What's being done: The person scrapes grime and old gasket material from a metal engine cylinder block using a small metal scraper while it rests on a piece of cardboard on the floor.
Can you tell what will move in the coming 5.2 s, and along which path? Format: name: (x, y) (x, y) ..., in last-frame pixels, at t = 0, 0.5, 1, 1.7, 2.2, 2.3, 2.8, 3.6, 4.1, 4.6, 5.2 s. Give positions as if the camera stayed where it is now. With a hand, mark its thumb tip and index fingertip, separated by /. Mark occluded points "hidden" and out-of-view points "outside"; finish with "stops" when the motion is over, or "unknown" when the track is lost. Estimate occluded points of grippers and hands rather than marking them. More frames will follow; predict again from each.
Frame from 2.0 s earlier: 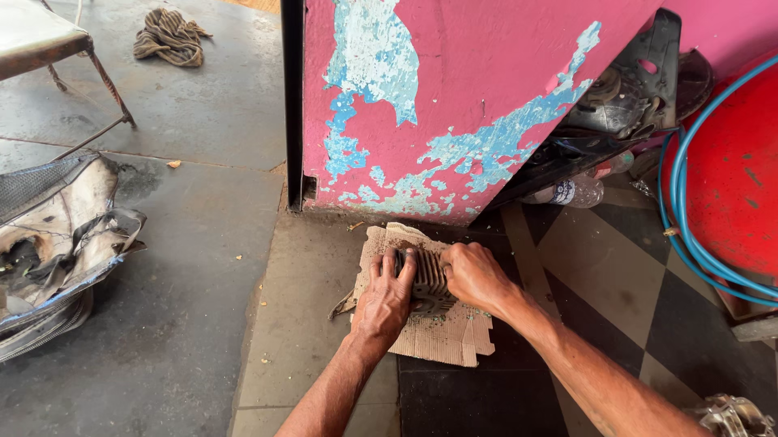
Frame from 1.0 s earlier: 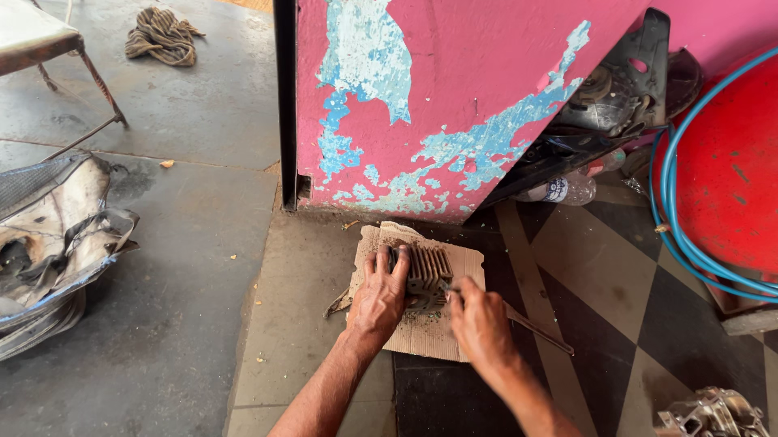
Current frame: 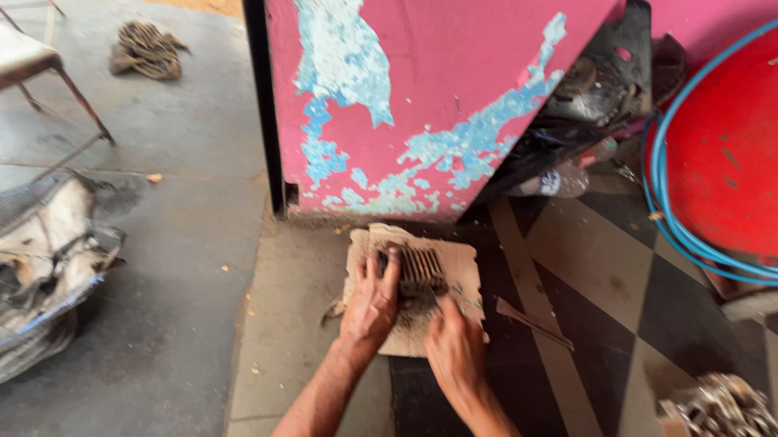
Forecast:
small metal scraper: (435, 300) (440, 298) (432, 276) hidden hidden hidden hidden hidden hidden (436, 284) (441, 292)
right hand: (441, 315)/(440, 303) (447, 312)/(447, 302) (441, 283)/(438, 287) (442, 260)/(436, 258) (445, 273)/(447, 278) (442, 267)/(440, 262) (442, 268)/(439, 272) (436, 296)/(434, 295) (440, 289)/(438, 289) (441, 291)/(439, 293) (454, 307)/(451, 302)

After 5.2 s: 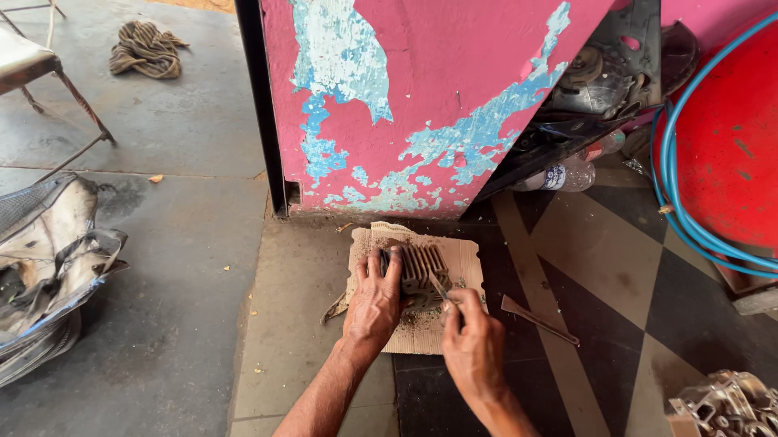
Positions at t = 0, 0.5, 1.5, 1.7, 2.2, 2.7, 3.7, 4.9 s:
small metal scraper: (440, 290) (429, 275) hidden hidden hidden hidden (420, 272) (433, 262)
right hand: (453, 305)/(451, 300) (436, 277)/(433, 276) (426, 234)/(423, 235) (434, 236)/(432, 238) (434, 233)/(425, 232) (427, 228)/(422, 233) (444, 293)/(431, 277) (443, 268)/(437, 257)

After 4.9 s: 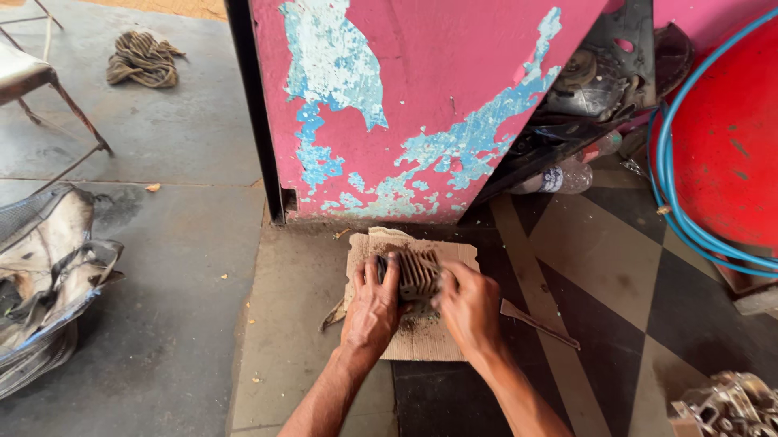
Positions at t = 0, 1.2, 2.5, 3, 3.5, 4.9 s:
small metal scraper: (433, 267) hidden hidden (413, 249) (408, 270) hidden
right hand: (443, 273)/(437, 262) (421, 245)/(421, 248) (421, 242)/(412, 236) (424, 241)/(418, 237) (418, 286)/(413, 276) (421, 291)/(412, 275)

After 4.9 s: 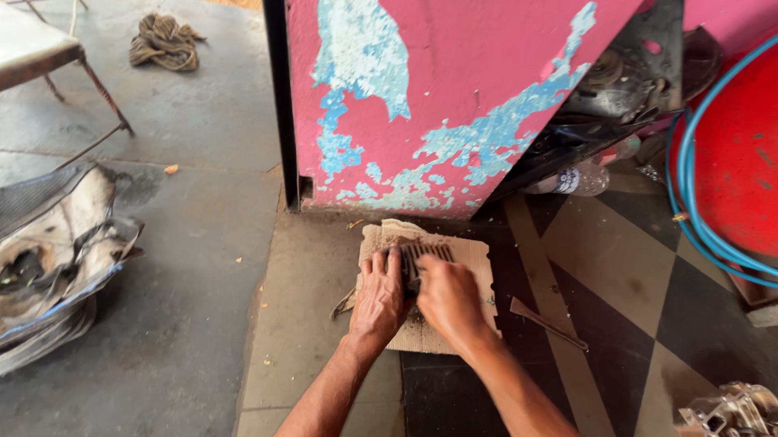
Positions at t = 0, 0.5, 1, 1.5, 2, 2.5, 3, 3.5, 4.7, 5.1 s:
finned metal engine cylinder block: (419, 263) (421, 266) (417, 267) (422, 267) (426, 262) (434, 266) (431, 265) (431, 265) (430, 252) (428, 257)
small metal scraper: hidden (491, 300) (457, 310) (456, 318) (462, 315) (476, 309) (467, 253) (464, 260) (454, 255) (464, 260)
left hand: (412, 294)/(393, 242) (417, 298)/(389, 243) (406, 299)/(385, 250) (410, 297)/(392, 247) (415, 289)/(397, 239) (428, 296)/(399, 235) (420, 297)/(394, 237) (422, 297)/(394, 235) (427, 286)/(411, 233) (443, 288)/(410, 243)
right hand: (433, 283)/(423, 268) (503, 308)/(493, 300) (466, 323)/(458, 310) (465, 325)/(455, 315) (473, 325)/(465, 315) (487, 321)/(479, 313) (482, 264)/(473, 248) (474, 272)/(469, 254) (460, 267)/(457, 252) (474, 266)/(470, 251)

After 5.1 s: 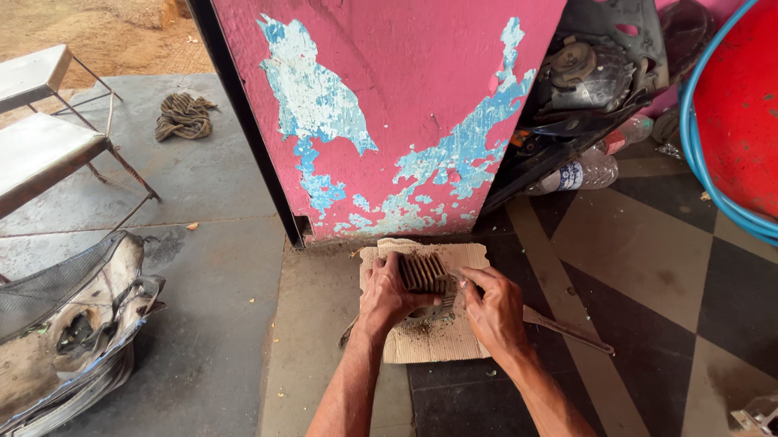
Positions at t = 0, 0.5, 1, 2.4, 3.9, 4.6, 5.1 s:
small metal scraper: (456, 278) (439, 277) (443, 279) (432, 271) hidden (442, 278) (426, 261)
right hand: (466, 283)/(461, 268) (452, 281)/(445, 267) (454, 292)/(450, 279) (441, 292)/(434, 270) (441, 266)/(432, 253) (450, 281)/(443, 270) (439, 266)/(431, 256)

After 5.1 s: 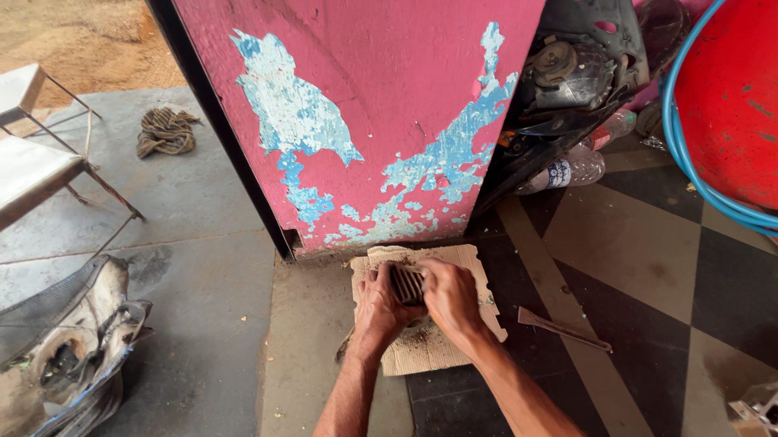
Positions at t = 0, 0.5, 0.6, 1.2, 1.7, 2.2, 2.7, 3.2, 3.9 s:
small metal scraper: (418, 271) (428, 283) (428, 283) (424, 280) (421, 278) (414, 260) (413, 263) (411, 265) (432, 276)
right hand: (431, 275)/(422, 265) (439, 289)/(427, 272) (441, 287)/(428, 273) (436, 272)/(424, 262) (437, 291)/(424, 276) (427, 258)/(416, 248) (433, 269)/(439, 267) (427, 267)/(414, 262) (436, 271)/(418, 257)

